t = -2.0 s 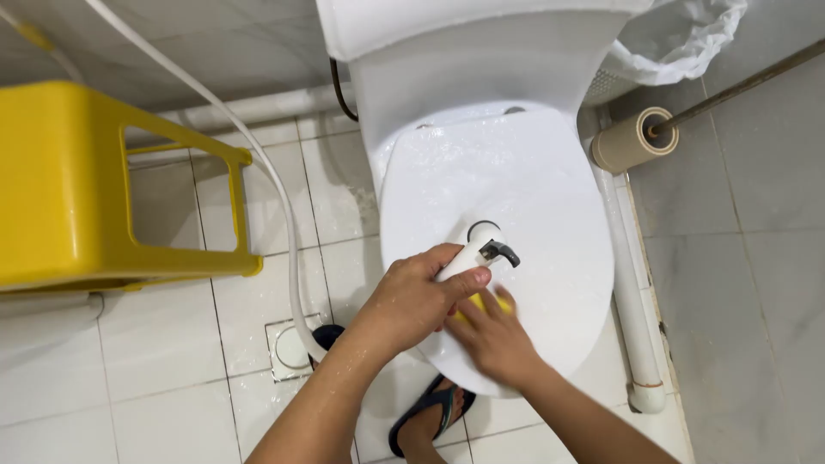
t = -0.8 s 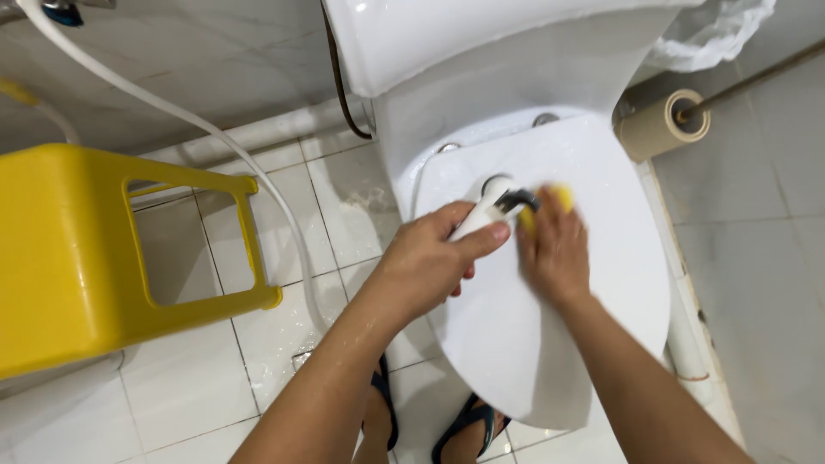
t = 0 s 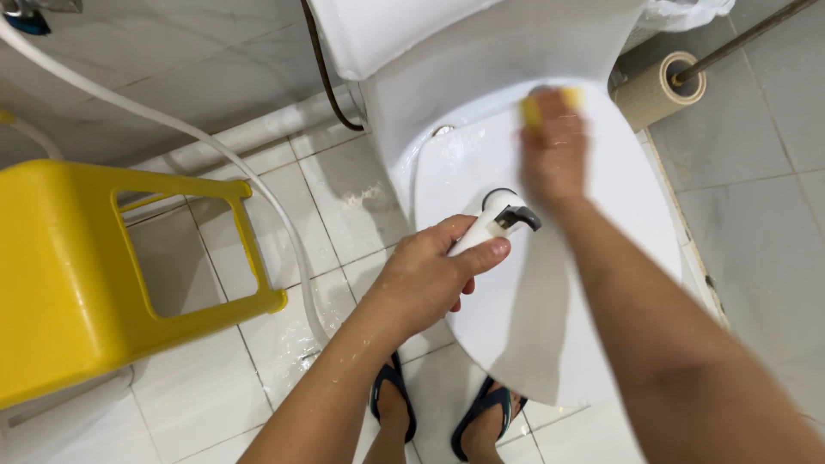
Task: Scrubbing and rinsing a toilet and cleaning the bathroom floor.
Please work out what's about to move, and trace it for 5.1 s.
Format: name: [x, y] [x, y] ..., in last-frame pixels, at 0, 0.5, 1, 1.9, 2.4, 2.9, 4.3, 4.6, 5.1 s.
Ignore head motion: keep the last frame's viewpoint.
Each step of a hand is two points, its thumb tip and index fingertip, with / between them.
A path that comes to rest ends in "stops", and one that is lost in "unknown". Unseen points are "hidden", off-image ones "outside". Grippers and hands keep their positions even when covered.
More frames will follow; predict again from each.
white handheld bidet sprayer: [490, 224] [469, 235] [423, 229] [409, 138] [349, 118] [397, 79] [486, 2] [462, 23] [410, 31]
yellow sponge: [550, 106] [585, 312] [437, 155] [419, 106] [408, 76] [375, 93] outside outside outside
left hand: [504, 245]/[495, 245] [487, 253]/[475, 264] [438, 256]/[434, 249] [430, 161]/[426, 170] [372, 138]/[382, 151] [425, 103]/[420, 122] [523, 16]/[509, 50] [494, 39]/[481, 64] [445, 45]/[435, 80]
right hand: [522, 134]/[532, 97] [545, 313]/[583, 298] [428, 159]/[430, 134] [442, 46]/[438, 84] [395, 88]/[420, 27] [415, 111]/[416, 84] outside [381, 59]/[373, 3] outside

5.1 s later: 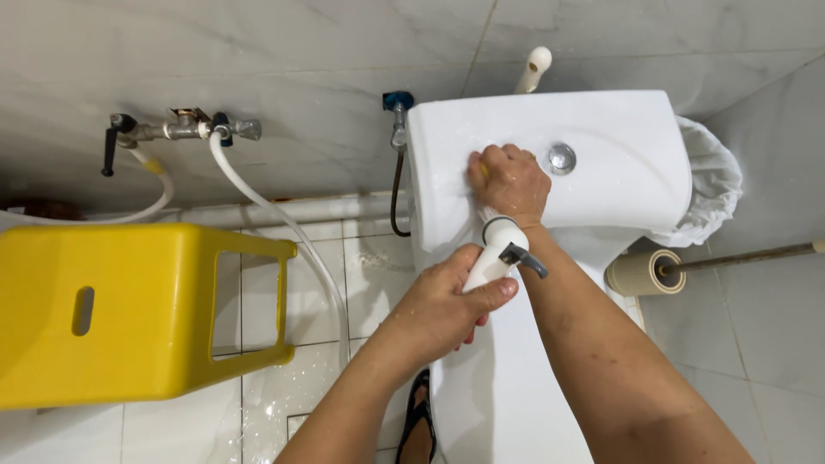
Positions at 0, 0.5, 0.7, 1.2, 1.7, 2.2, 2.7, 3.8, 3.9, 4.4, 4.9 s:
white handheld bidet sprayer: [495, 254] [489, 248] [490, 253] [471, 261] [443, 321] [467, 364] [429, 391] [443, 380] [427, 355] [420, 306] [484, 271]
yellow sponge: [482, 169] [486, 165] [495, 172] [358, 240] [183, 327] [126, 390] [133, 327] stops
white toilet lid and seat: [522, 380] [522, 380] [522, 380] [522, 380] [522, 380] [522, 380] [522, 380] [525, 386] [526, 389] [542, 403] [617, 402]
left hand: [518, 281]/[502, 284] [514, 274]/[493, 284] [511, 276]/[489, 286] [485, 292]/[471, 288] [442, 360]/[437, 336] [451, 412]/[449, 388] [412, 433]/[416, 409] [450, 410]/[450, 383] [445, 379]/[443, 369] [438, 317]/[436, 248] [498, 295]/[516, 252]
right hand: [473, 157]/[487, 168] [485, 159]/[496, 168] [482, 162]/[498, 167] [435, 283]/[436, 266] [224, 321]/[257, 303] [167, 378]/[205, 357] [231, 368]/[219, 348] outside outside outside outside

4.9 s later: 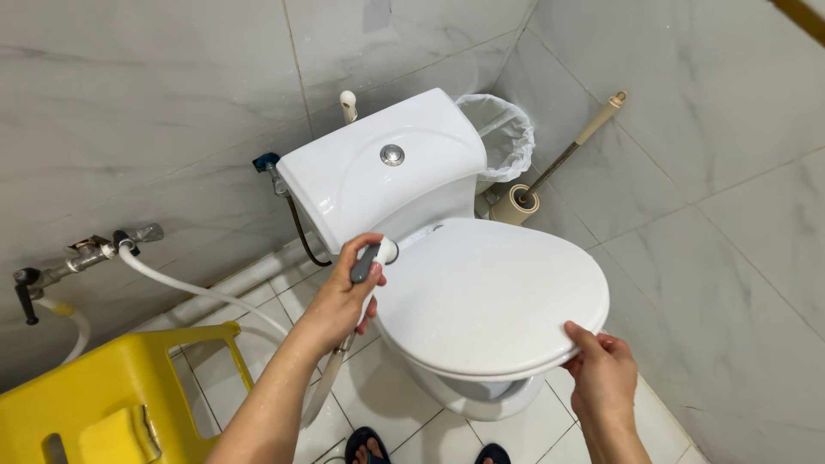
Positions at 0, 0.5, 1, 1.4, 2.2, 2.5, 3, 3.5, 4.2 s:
white handheld bidet sprayer: [369, 262] [396, 226] [410, 216] [438, 192] [574, 241] [576, 259] [575, 252] [534, 252] [471, 281]
white toilet lid and seat: [487, 296] [482, 242] [459, 196] [424, 161] [420, 191] stops
long-handled toilet brush: [574, 146] [574, 146] [574, 146] [574, 146] [577, 159] [570, 162] [576, 165] [586, 165] [667, 189]
left hand: [383, 270]/[383, 241] [409, 238]/[403, 204] [421, 233]/[394, 188] [456, 210]/[425, 183] [585, 263]/[567, 225] [582, 277]/[564, 239] [584, 269]/[563, 236] [547, 266]/[518, 237] [485, 296]/[473, 311]
right hand: [574, 325]/[586, 332] [510, 202]/[531, 218] [447, 134]/[480, 143] [436, 135]/[431, 124] [596, 147]/[590, 148] [585, 140]/[580, 135] [596, 146]/[589, 144] [606, 146]/[600, 139] [755, 200]/[728, 192]

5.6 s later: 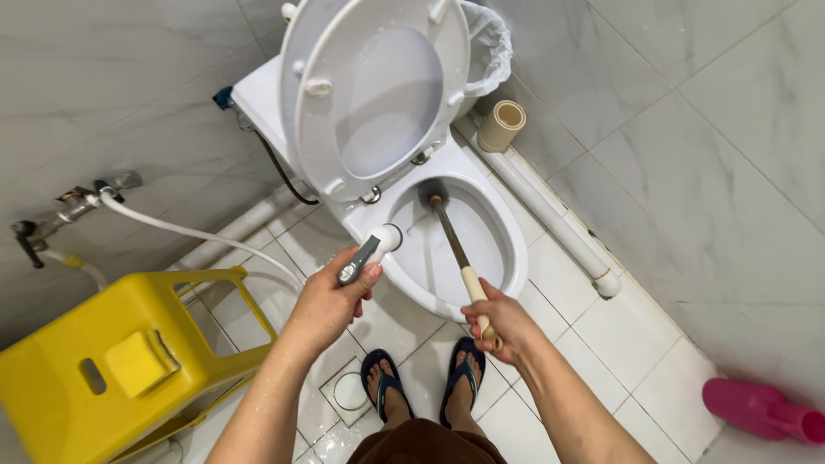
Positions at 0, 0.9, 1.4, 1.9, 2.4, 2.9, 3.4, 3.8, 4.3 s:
white handheld bidet sprayer: [370, 251] [372, 237] [392, 241] [410, 246] [396, 263] [401, 264] [404, 255] [399, 255] [390, 288]
long-handled toilet brush: [462, 258] [435, 301] [451, 289] [574, 246] [567, 325] [533, 251] [536, 251] [512, 336] [491, 344]
left hand: [381, 266]/[374, 258] [384, 251]/[376, 242] [403, 257]/[394, 247] [421, 260]/[409, 247] [407, 273]/[397, 263] [410, 276]/[401, 266] [415, 268]/[402, 256] [411, 268]/[401, 262] [402, 302]/[391, 288]
right hand: [463, 319]/[477, 285] [461, 367]/[462, 324] [482, 361]/[485, 312] [669, 250]/[609, 244] [655, 369]/[604, 331] [598, 289]/[567, 266] [610, 285]/[575, 263] [571, 392]/[555, 352] [537, 405]/[529, 370]

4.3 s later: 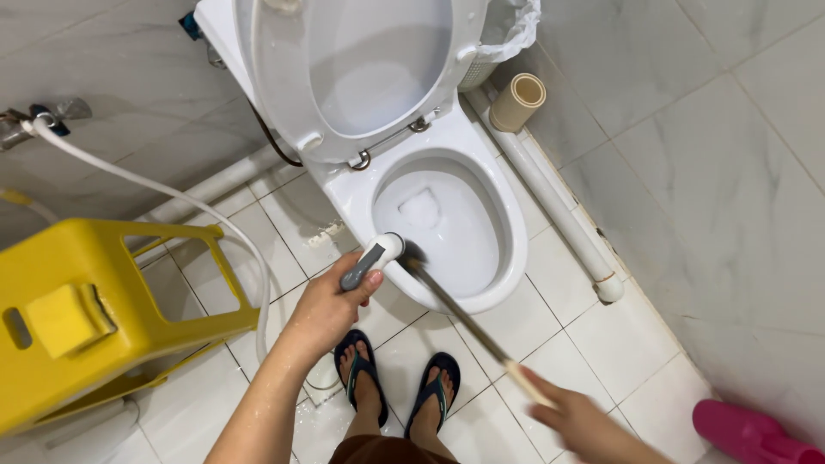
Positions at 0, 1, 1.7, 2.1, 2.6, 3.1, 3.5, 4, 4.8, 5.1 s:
white handheld bidet sprayer: [373, 259] [385, 279] [388, 277] [391, 276] [395, 276] [396, 273] [397, 272] [398, 276] [408, 265] [405, 246]
long-handled toilet brush: [480, 335] [491, 238] [470, 244] [468, 235] [459, 248] [445, 256] [492, 273] [489, 299] [508, 278] [530, 292]
left hand: [384, 276]/[375, 259] [397, 292]/[386, 278] [398, 292]/[390, 281] [402, 291]/[392, 278] [405, 290]/[395, 276] [408, 285]/[398, 271] [407, 284]/[398, 270] [407, 286]/[399, 272] [418, 278]/[406, 261] [417, 262]/[406, 247]
right hand: [521, 406]/[518, 367] [551, 279]/[523, 252] [510, 279]/[511, 282] [504, 260]/[506, 271] [489, 268]/[494, 274] [459, 306]/[466, 275] [529, 331]/[528, 297] [546, 372]/[530, 319] [617, 322]/[562, 285] [651, 334]/[584, 294]

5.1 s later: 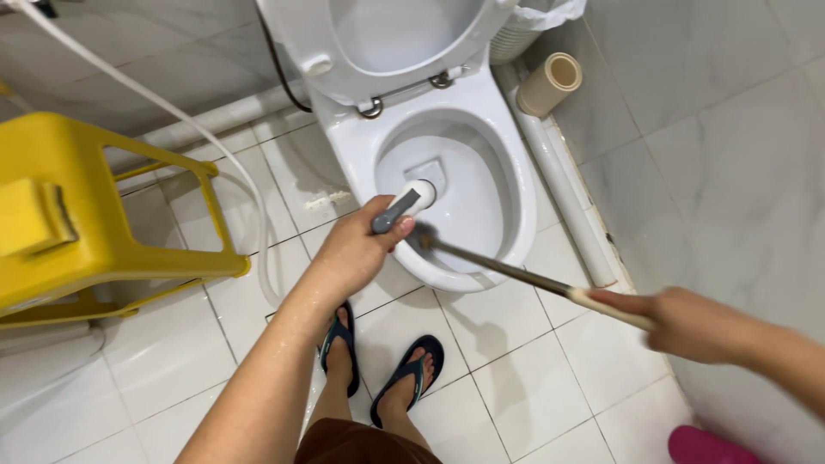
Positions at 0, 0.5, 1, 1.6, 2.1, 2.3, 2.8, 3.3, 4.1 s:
white handheld bidet sprayer: [404, 205] [392, 224] [365, 234] [365, 237] [364, 235] [363, 234] [373, 230] [375, 213] [372, 208]
long-handled toilet brush: [531, 278] [470, 234] [514, 291] [533, 316] [481, 290] [520, 308] [501, 246] [470, 230] [416, 288]
left hand: [415, 222]/[405, 208] [400, 239]/[390, 228] [376, 246]/[367, 235] [376, 249]/[365, 237] [375, 248]/[366, 237] [373, 247]/[364, 235] [384, 245]/[378, 234] [383, 226]/[378, 218] [378, 217]/[373, 212]
right hand: [657, 337]/[590, 286] [533, 315]/[509, 263] [624, 364]/[570, 313] [633, 391]/[576, 337] [568, 373]/[526, 316] [623, 390]/[571, 339] [519, 344]/[531, 297] [485, 318]/[499, 275] [433, 392]/[441, 338]

